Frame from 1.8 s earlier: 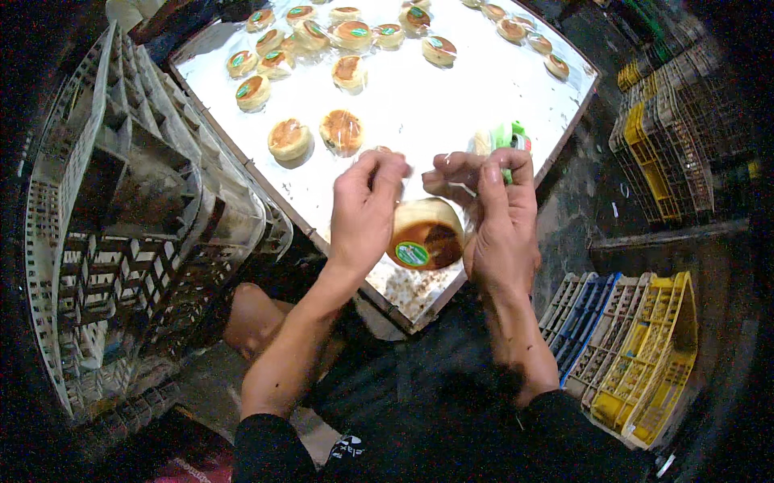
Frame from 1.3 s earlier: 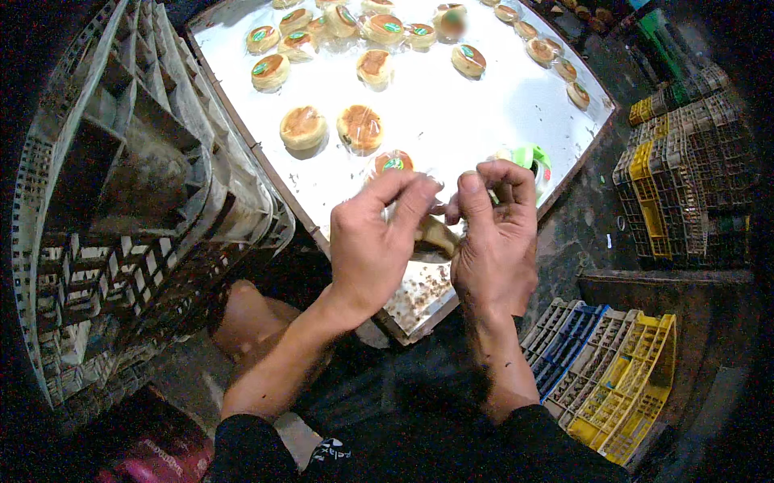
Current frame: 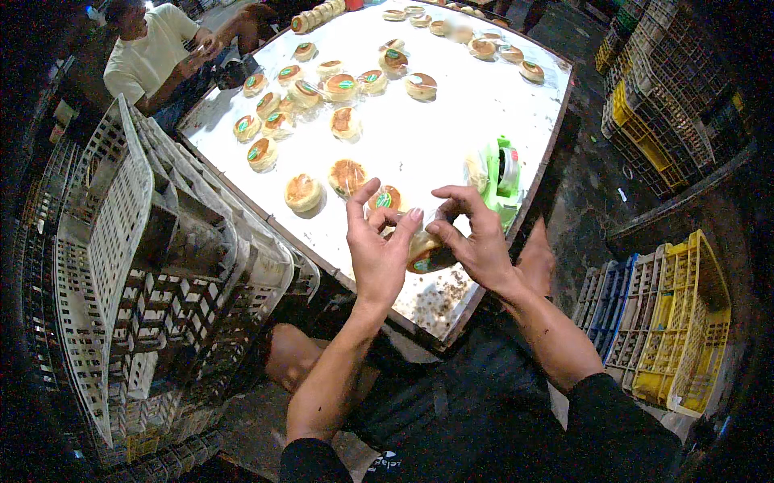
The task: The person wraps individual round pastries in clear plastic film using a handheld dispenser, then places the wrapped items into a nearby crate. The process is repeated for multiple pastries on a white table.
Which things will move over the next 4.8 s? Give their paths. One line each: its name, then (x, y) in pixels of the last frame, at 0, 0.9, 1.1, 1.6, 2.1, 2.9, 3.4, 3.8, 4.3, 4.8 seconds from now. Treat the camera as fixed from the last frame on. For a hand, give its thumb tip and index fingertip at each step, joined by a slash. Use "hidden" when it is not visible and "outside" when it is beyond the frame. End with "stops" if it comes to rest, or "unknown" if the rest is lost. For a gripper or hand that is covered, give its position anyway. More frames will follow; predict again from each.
round pastry in clear wrapper: (426, 250) (430, 238) (420, 222) (427, 219) (424, 222) (450, 186) (454, 169) stops
round pastry in clear wrapper: (421, 87) (421, 87) (421, 87) (421, 87) (421, 87) (421, 87) (421, 87) (418, 172) (434, 244) (435, 254)
left hand: (417, 212)/(379, 186) (427, 224)/(416, 219) (415, 205)/(402, 207) (402, 194)/(392, 188) (403, 197)/(389, 192) (442, 164)/(436, 159) (447, 159)/(431, 162) (436, 173)/(380, 138) (384, 197)/(390, 199) (416, 207)/(418, 208)
right hand: (432, 227)/(436, 197) (444, 217)/(449, 207) (433, 204)/(440, 201) (509, 186)/(513, 196) (444, 214)/(439, 211) (462, 183)/(469, 176) (445, 92)/(445, 100) (425, 133)/(421, 120) (461, 187)/(461, 188) (440, 187)/(438, 180)

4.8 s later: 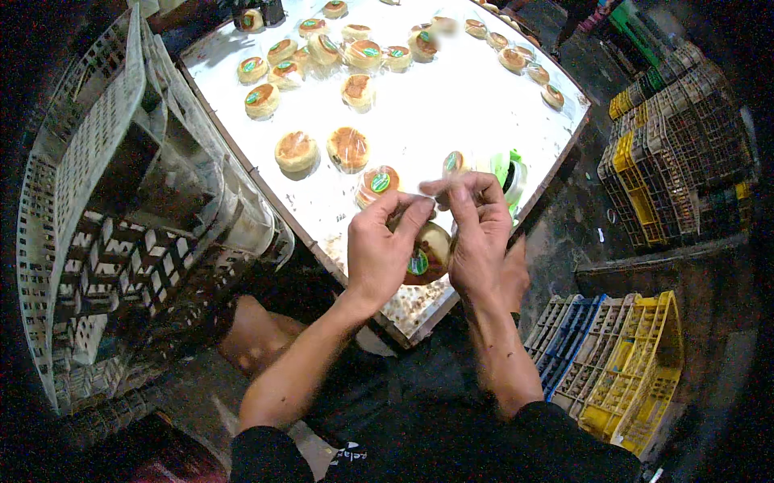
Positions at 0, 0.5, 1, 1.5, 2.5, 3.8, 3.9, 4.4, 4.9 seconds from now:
round pastry in clear wrapper: (424, 251) (406, 234) (395, 232) (416, 263) (420, 230) (347, 154) (347, 153) (438, 167) (441, 168)
round pastry in clear wrapper: (380, 185) (380, 185) (380, 185) (380, 185) (380, 185) (380, 185) (381, 184) (505, 200) (493, 238)
left hand: (428, 202)/(425, 202) (398, 196)/(391, 193) (377, 188)/(373, 191) (418, 222)/(370, 169) (414, 197)/(396, 183) (359, 165)/(326, 133) (356, 163)/(324, 132) (435, 151)/(427, 153) (454, 198)/(448, 208)
right hand: (460, 188)/(457, 180) (415, 205)/(433, 180) (389, 228)/(415, 183) (427, 232)/(428, 215) (509, 212)/(509, 221) (375, 195)/(409, 193) (370, 194)/(403, 189) (499, 209)/(532, 195) (527, 207)/(518, 207)

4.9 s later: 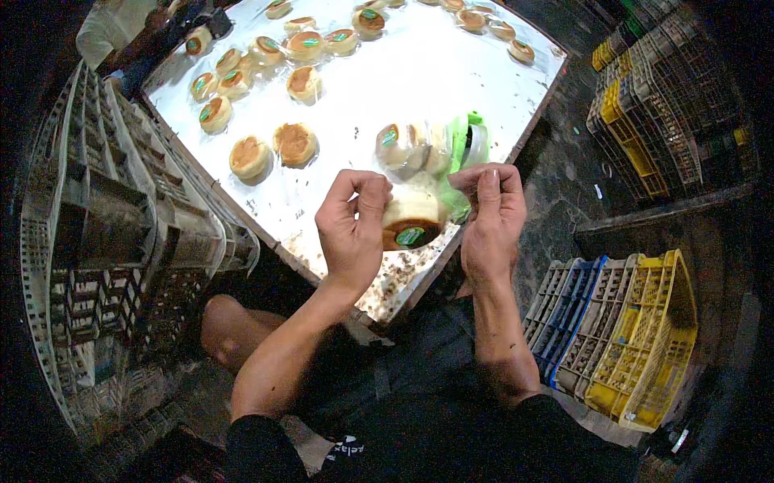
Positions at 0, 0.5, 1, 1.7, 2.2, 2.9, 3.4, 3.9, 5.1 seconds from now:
round pastry in clear wrapper: (411, 219) (349, 252) (326, 248) (367, 225) (358, 215) (372, 234) (369, 144) stops
round pastry in clear wrapper: (295, 144) (295, 144) (295, 144) (295, 144) (295, 144) (295, 144) (295, 144) (350, 199) (281, 223)
left hand: (379, 179)/(381, 189) (364, 194)/(361, 187) (349, 207)/(335, 173) (364, 202)/(354, 207) (358, 181)/(339, 192) (371, 191)/(349, 200) (372, 131)/(341, 123) (336, 195)/(329, 179) (266, 187)/(274, 185)
right hand: (475, 173)/(466, 174) (404, 176)/(405, 161) (372, 218)/(363, 191) (392, 205)/(399, 199) (481, 178)/(484, 185) (385, 215)/(386, 200) (432, 164)/(435, 156) (375, 225)/(380, 179) (389, 165)/(397, 157)

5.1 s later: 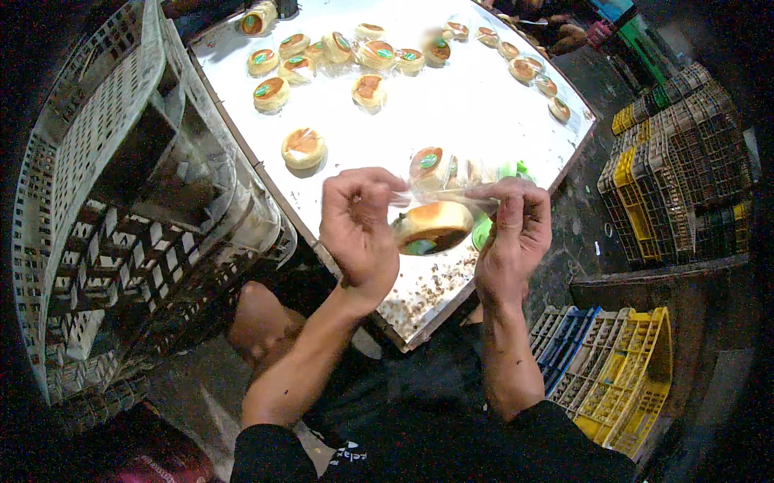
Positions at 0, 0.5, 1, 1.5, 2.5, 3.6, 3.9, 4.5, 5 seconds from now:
round pastry in clear wrapper: (432, 228) (443, 247) (409, 283) (415, 276) (440, 216) (382, 139) (418, 151) (415, 158) (413, 163)
round pastry in clear wrapper: (370, 92) (370, 92) (370, 92) (370, 92) (370, 92) (370, 92) (370, 92) (426, 182) (410, 243)
left hand: (387, 187)/(382, 186) (453, 214)/(423, 189) (425, 214)/(419, 213) (415, 219)/(387, 174) (424, 185)/(408, 180) (401, 136)/(395, 141) (403, 133)/(405, 151) (415, 151)/(409, 159) (411, 192)/(413, 194)
right hand: (492, 198)/(496, 193) (502, 202)/(498, 193) (425, 240)/(435, 215) (427, 237)/(431, 220) (514, 213)/(514, 218) (432, 143)/(440, 134) (386, 116)/(392, 114) (457, 171)/(487, 140) (460, 197)/(454, 190)

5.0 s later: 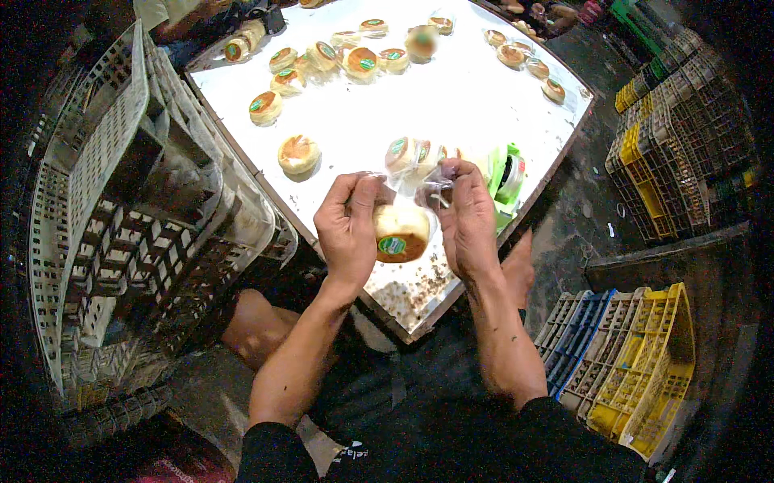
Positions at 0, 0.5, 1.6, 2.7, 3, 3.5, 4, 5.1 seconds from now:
round pastry in clear wrapper: (398, 232) (385, 230) (354, 209) (382, 239) (384, 246) (386, 232) (402, 241) (406, 229)
left hand: (383, 180)/(389, 182) (364, 173)/(366, 179) (293, 149)/(316, 168) (329, 157)/(344, 184) (361, 196)/(322, 174) (365, 182)/(359, 184) (387, 183)/(353, 150) (401, 201)/(390, 194)
right hand: (436, 181)/(431, 175) (411, 210)/(417, 196) (431, 196)/(442, 168) (454, 162)/(442, 156) (453, 158)/(440, 154) (376, 225)/(392, 187) (409, 211)/(409, 189) (509, 190)/(505, 201)

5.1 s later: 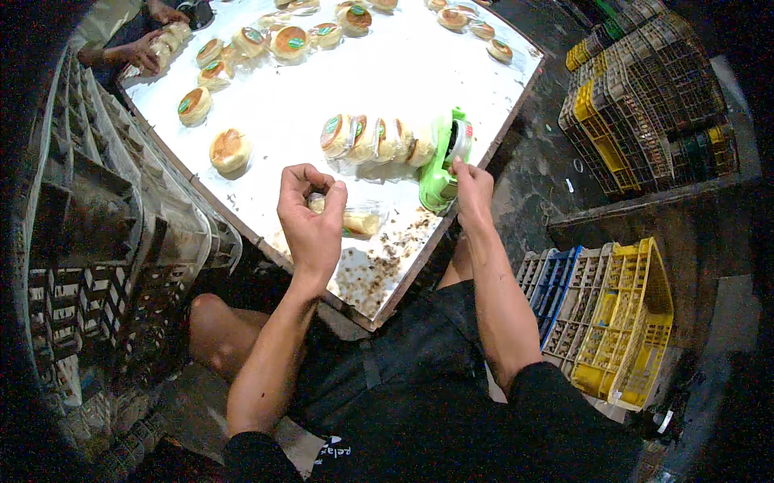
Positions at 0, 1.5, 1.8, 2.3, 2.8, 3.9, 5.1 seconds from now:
round pastry in clear wrapper: (348, 216) (319, 133) stops
round pastry in clear wrapper: (230, 151) (230, 151) (214, 138) (308, 189) (383, 234) (372, 237) (359, 217)
left hand: (340, 186)/(326, 180) (258, 115)/(242, 118) (212, 121)/(202, 122) (256, 138)/(273, 149) (338, 171)/(347, 183) (366, 193)/(324, 155) (340, 184)/(321, 179)
right hand: (460, 157)/(457, 169) (278, 154)/(287, 144) (224, 148)/(255, 132) (308, 174)/(337, 143) (442, 162)/(422, 165) (379, 202)/(382, 183) (462, 175)/(464, 184)

